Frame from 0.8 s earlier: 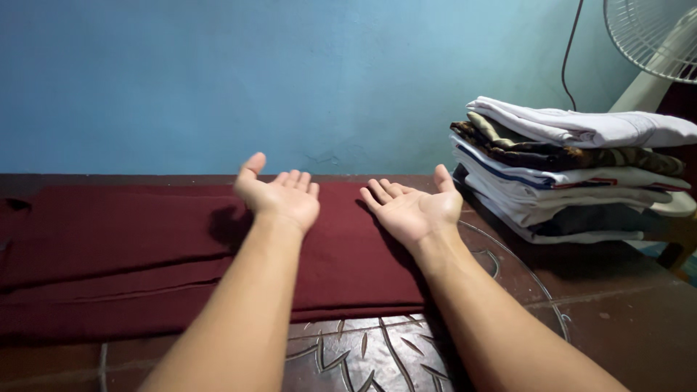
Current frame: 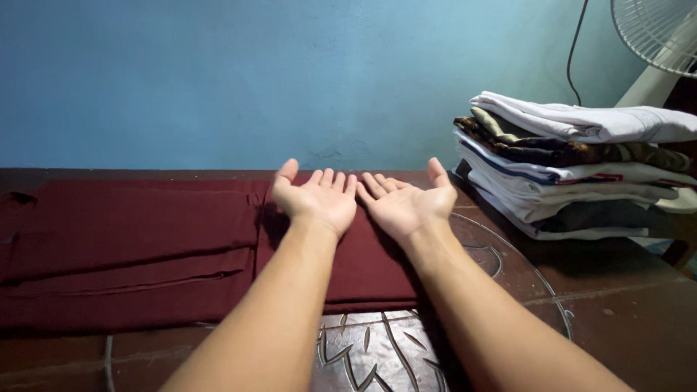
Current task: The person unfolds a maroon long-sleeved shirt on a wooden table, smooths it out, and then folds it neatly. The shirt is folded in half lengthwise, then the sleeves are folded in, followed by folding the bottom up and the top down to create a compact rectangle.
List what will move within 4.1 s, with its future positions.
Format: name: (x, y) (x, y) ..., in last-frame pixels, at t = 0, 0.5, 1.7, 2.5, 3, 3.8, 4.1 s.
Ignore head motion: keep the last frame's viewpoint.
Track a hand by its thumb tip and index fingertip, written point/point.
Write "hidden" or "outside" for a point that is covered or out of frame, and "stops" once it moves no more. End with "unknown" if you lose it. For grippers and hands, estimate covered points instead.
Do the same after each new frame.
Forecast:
maroon shirt: (218, 250) (218, 250) (218, 250) (218, 250) (218, 250) (237, 250) (241, 241)
left hand: (291, 152)/(322, 166) (319, 158)/(290, 139) (305, 198)/(271, 175) (355, 190)/(340, 187) (351, 202)/(337, 194) (344, 195)/(348, 174) (319, 166)/(338, 142)
right hand: (430, 160)/(375, 176) (382, 182)/(391, 165) (365, 205)/(391, 192) (371, 213)/(384, 193) (368, 199)/(386, 194) (417, 200)/(429, 215) (442, 188)/(434, 191)

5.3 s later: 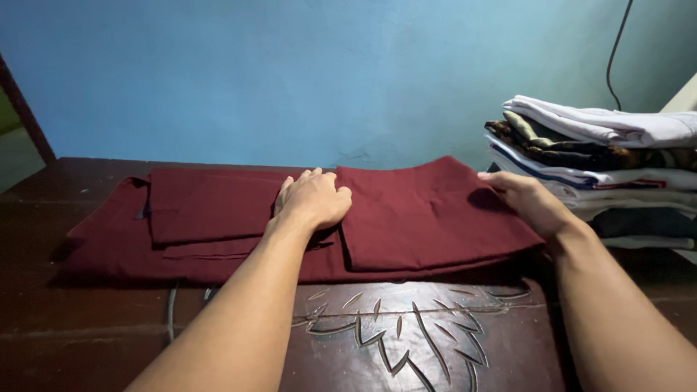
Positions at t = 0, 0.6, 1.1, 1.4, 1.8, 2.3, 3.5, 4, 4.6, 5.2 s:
maroon shirt: (321, 234) (356, 225) (306, 200) (290, 210) (276, 216) (348, 213) (358, 259) (358, 257) (365, 240) (365, 240)
left hand: (339, 192)/(329, 177) (358, 180)/(360, 167) (306, 90)/(292, 118) (244, 170)/(226, 170) (220, 193)/(191, 187) (294, 182)/(279, 183) (362, 150)/(365, 149) (354, 155)/(360, 160) (338, 132)/(345, 138) (316, 137)/(340, 148)
right hand: (487, 175)/(465, 183) (541, 137)/(523, 132) (353, 86)/(340, 76) (329, 156)/(342, 145) (289, 196)/(326, 171) (363, 202)/(387, 178) (396, 174)/(377, 181) (415, 112)/(409, 116) (406, 135)/(390, 143) (449, 150)/(415, 146)

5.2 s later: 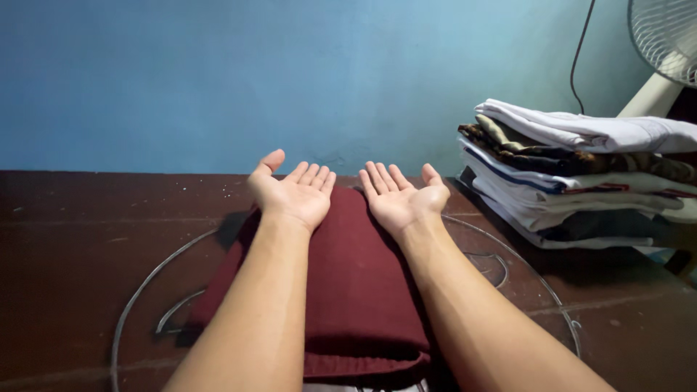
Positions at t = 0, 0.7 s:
left hand: (280, 155)/(308, 164) (333, 183)/(324, 163)
right hand: (425, 167)/(389, 162) (398, 166)/(379, 164)

